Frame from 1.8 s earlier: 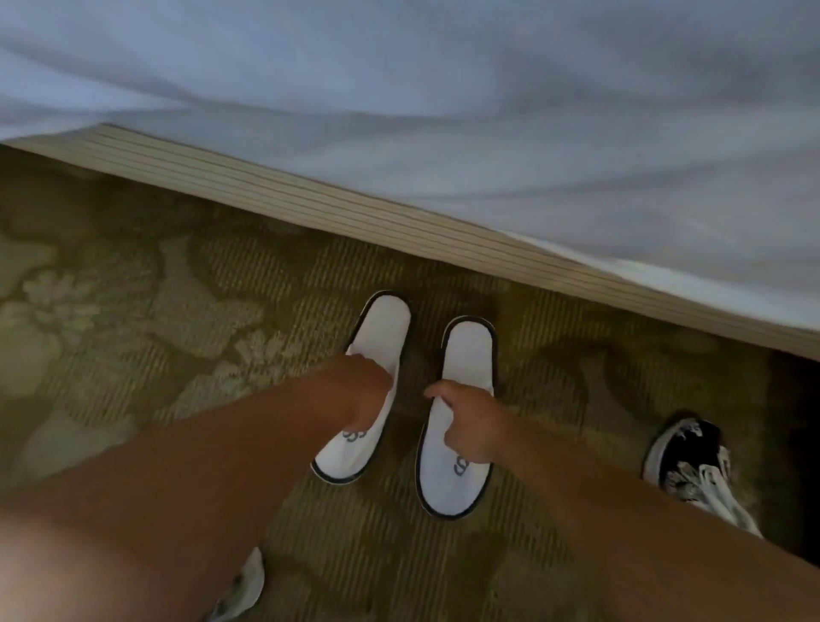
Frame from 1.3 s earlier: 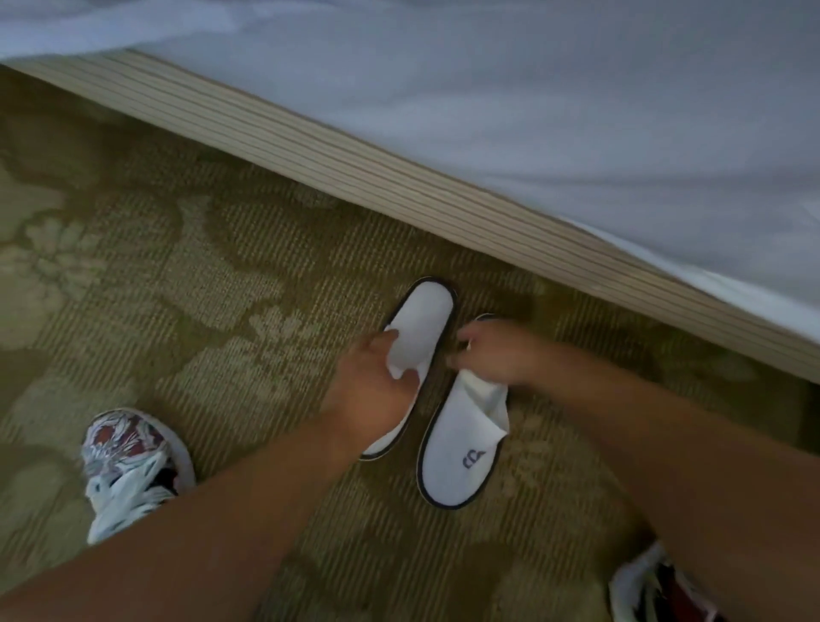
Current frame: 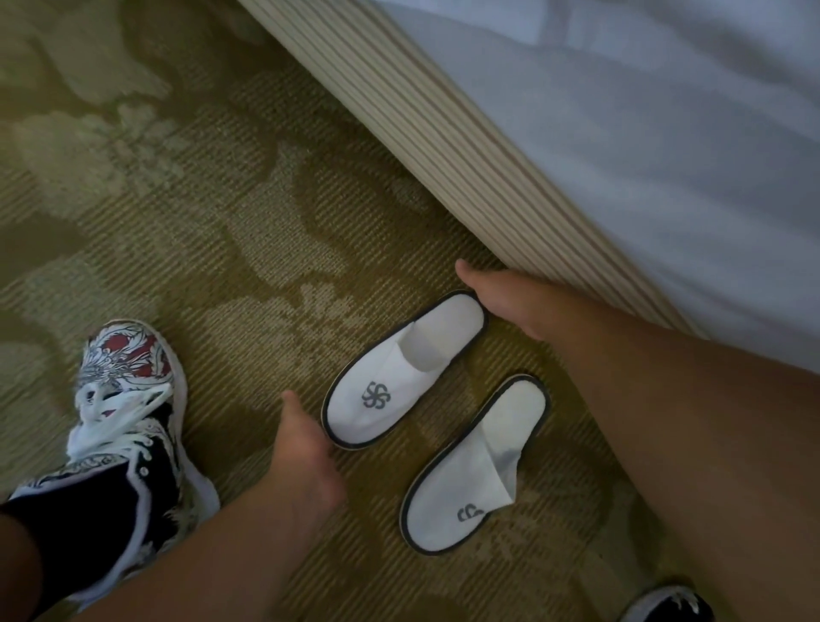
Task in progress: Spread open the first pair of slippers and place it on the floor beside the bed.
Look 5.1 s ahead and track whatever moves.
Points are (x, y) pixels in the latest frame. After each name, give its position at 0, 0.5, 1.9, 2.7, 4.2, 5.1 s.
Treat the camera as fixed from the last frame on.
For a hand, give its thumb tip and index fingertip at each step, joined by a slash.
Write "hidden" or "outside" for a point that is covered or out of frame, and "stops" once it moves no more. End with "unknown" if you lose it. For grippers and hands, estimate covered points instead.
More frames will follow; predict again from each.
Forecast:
white slipper with dark trim: (474, 464) (474, 464) (474, 464) (476, 456) (456, 425) (456, 424)
left hand: (297, 382)/(356, 403) (297, 397)/(350, 416) (377, 476)/(418, 509) (359, 446)/(384, 480) (346, 434)/(372, 471) (349, 427)/(376, 461)
right hand: (454, 252)/(480, 271) (449, 238)/(469, 268) (529, 310)/(527, 337) (545, 333)/(549, 357) (497, 287)/(510, 313) (490, 284)/(507, 310)

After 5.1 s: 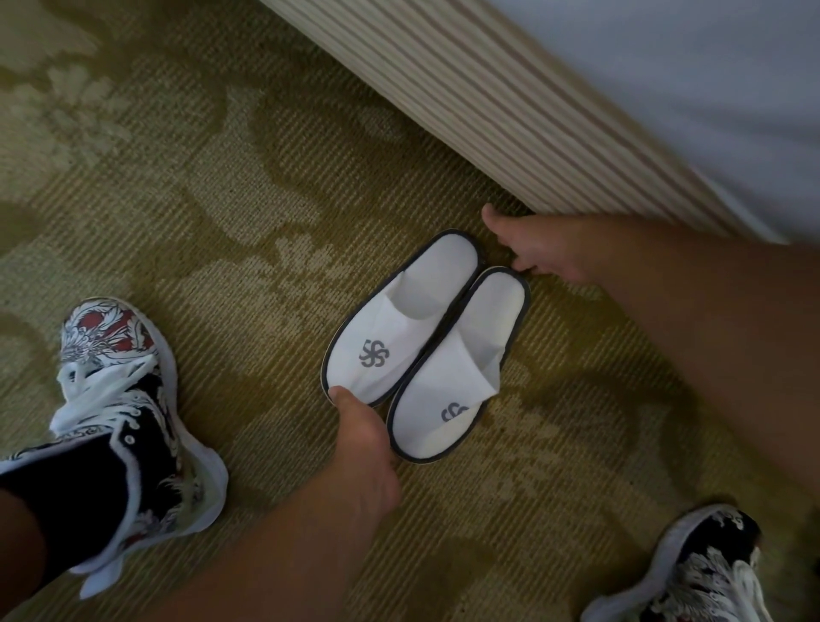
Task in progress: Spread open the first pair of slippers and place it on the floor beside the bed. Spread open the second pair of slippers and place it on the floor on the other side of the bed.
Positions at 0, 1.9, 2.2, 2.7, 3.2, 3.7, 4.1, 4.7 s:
white slipper with dark trim: (460, 364) (457, 381) (457, 381) (457, 381) (457, 381) hidden hidden hidden
left hand: (342, 378)/(381, 413) (276, 418)/(303, 419) outside/(462, 573) unknown
right hand: (475, 203)/(502, 237) (551, 332)/(557, 337) unknown

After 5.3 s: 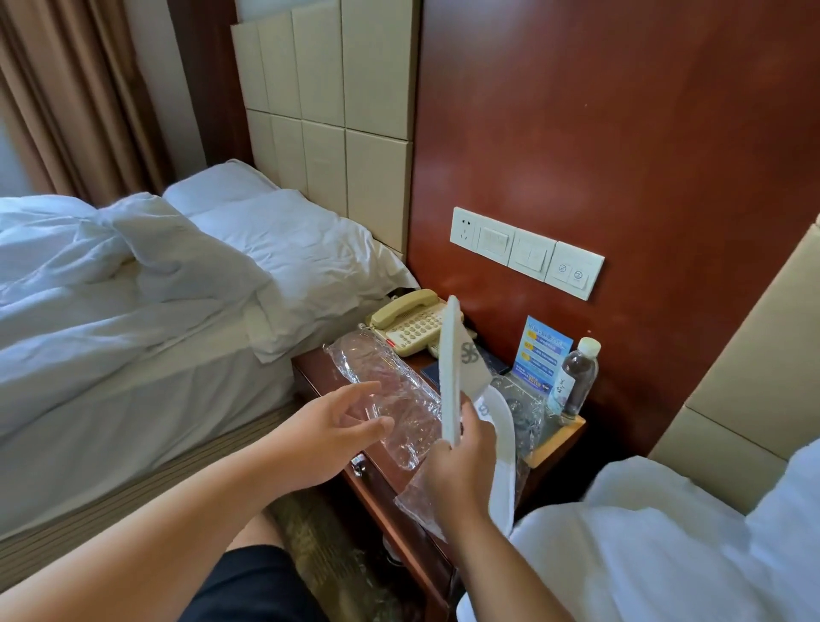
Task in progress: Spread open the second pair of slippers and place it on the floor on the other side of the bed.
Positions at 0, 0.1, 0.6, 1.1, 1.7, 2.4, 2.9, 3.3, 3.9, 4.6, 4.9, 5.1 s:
all-white slipper with logo: (457, 378) (414, 357) (236, 325) (251, 352) (260, 352) (236, 361) (265, 375) (290, 376) (270, 378) outside outside outside
all-white slipper with logo: (500, 455) (500, 455) (500, 455) (500, 455) (500, 455) (500, 455) (500, 455) (477, 465) (463, 423) outside outside outside
left hand: (395, 417)/(386, 378) (387, 399)/(374, 362) (241, 340)/(245, 309) (259, 330)/(237, 301) (295, 365)/(289, 320) (270, 331)/(301, 315) (311, 361)/(312, 336) (300, 369)/(302, 377) (299, 362)/(282, 371) (112, 223)/(54, 238) outside outside
right hand: (441, 433)/(460, 394) (403, 426)/(414, 374) (275, 378)/(276, 326) (293, 308)/(297, 284) (311, 309)/(319, 278) (300, 321)/(280, 277) (310, 342)/(318, 302) (459, 426)/(476, 388) (471, 414)/(486, 421) (157, 218)/(170, 254) (1, 218)/(82, 175) outside

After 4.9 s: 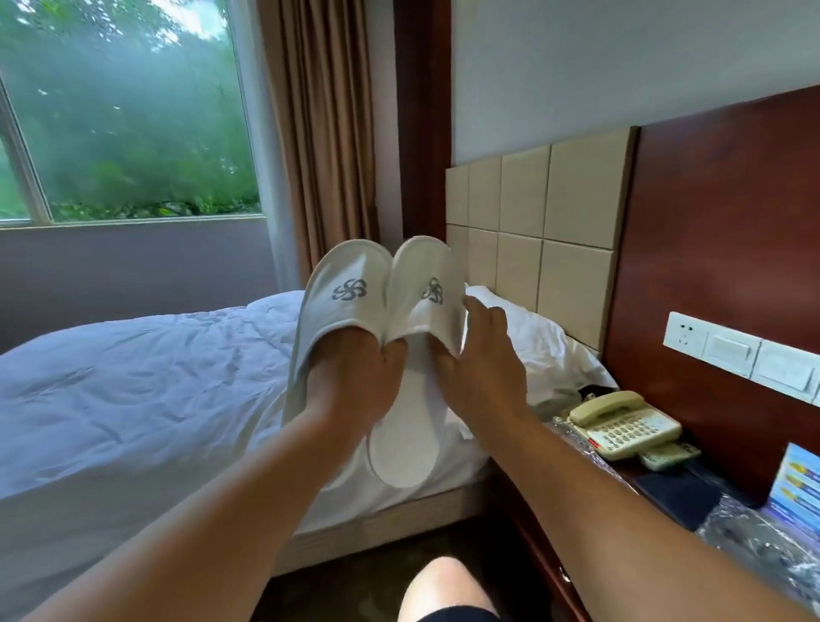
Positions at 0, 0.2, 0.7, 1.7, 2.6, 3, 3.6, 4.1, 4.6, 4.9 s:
all-white slipper with logo: (338, 359) (311, 364) (237, 381) (173, 440) (194, 388) (191, 371) (187, 345) (211, 345) (230, 380) (228, 398)
all-white slipper with logo: (416, 359) (383, 370) (309, 362) (223, 416) (286, 346) (272, 376) (283, 321) (277, 325) (299, 353) (297, 375)
left hand: (394, 334)/(355, 308) (373, 336)/(333, 292) (306, 336)/(273, 303) (220, 364)/(211, 398) (196, 359)/(205, 323) unknown
right hand: (432, 332)/(461, 306) (414, 322)/(419, 296) (373, 315)/(352, 274) (235, 394)/(208, 395) (293, 329)/(292, 353) (281, 353)/(283, 373) (303, 349)/(304, 352) (293, 352)/(295, 358) (242, 386)/(293, 323) (237, 402)/(288, 345)

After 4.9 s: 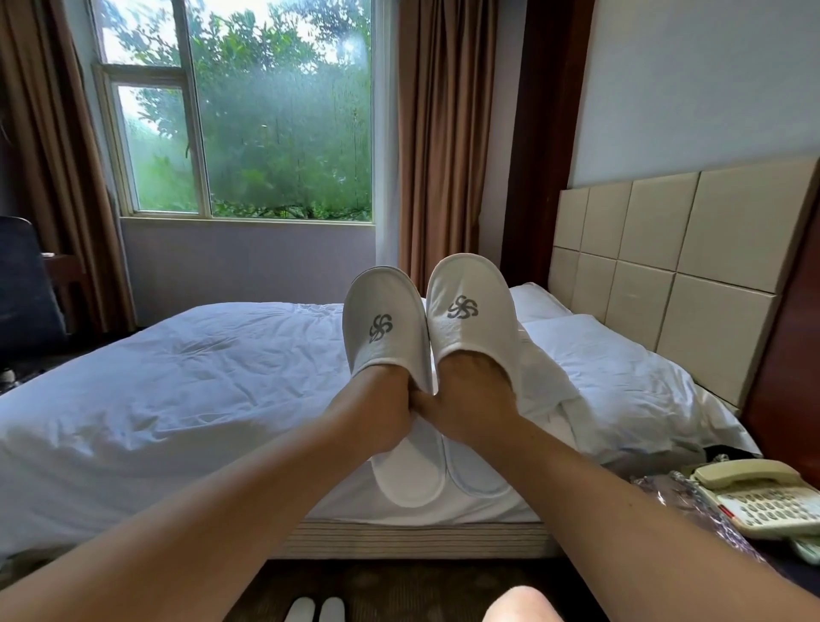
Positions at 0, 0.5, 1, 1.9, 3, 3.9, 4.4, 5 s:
all-white slipper with logo: (391, 382) (406, 437) (386, 433) (374, 449) (299, 391) (241, 173) (125, 83) outside
all-white slipper with logo: (474, 372) (456, 364) (412, 353) (400, 360) (309, 317) (232, 131) (104, 31) outside
left hand: (404, 394)/(403, 398) (340, 324)/(330, 321) (298, 325)/(316, 363) (275, 343)/(294, 385) (197, 313)/(220, 335) (131, 137)/(151, 141) outside outside
right hand: (400, 388)/(440, 345) (413, 384)/(415, 357) (402, 392)/(392, 391) (383, 398)/(385, 403) (305, 344)/(318, 339) (233, 143)/(226, 138) (140, 52)/(128, 48) outside

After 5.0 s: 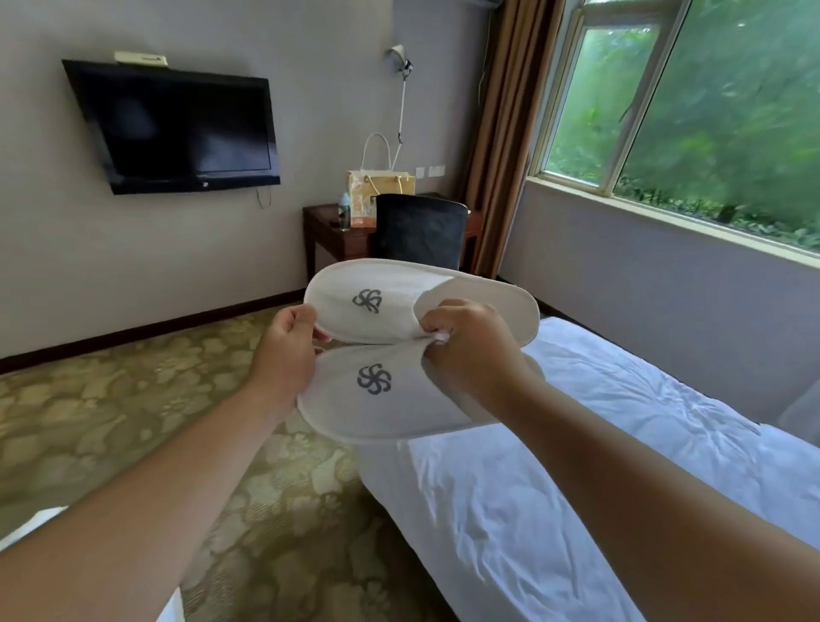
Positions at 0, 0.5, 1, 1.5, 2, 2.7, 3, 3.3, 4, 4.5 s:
all-white slipper with logo: (416, 390) (358, 321) (348, 251) (337, 222) (354, 206) (416, 184) (442, 184) (465, 181) (531, 186) (570, 189)
all-white slipper with logo: (420, 304) (359, 258) (347, 208) (342, 190) (365, 179) (429, 162) (458, 165) (481, 162) (547, 169) (586, 172)
left hand: (304, 305)/(322, 318) (280, 271)/(282, 268) (281, 221)/(275, 224) (285, 180)/(301, 191) (318, 156)/(330, 170) (394, 144)/(402, 158) (431, 153)/(436, 163) (459, 153)/(464, 162) (523, 154)/(528, 165) (559, 157)/(563, 168)
right hand: (434, 340)/(415, 338) (366, 281)/(353, 280) (354, 228)/(343, 226) (342, 207)/(336, 205) (364, 193)/(359, 190) (426, 175)/(421, 171) (455, 175)/(450, 173) (476, 174)/(473, 169) (541, 178)/(539, 176) (581, 181)/(578, 178)

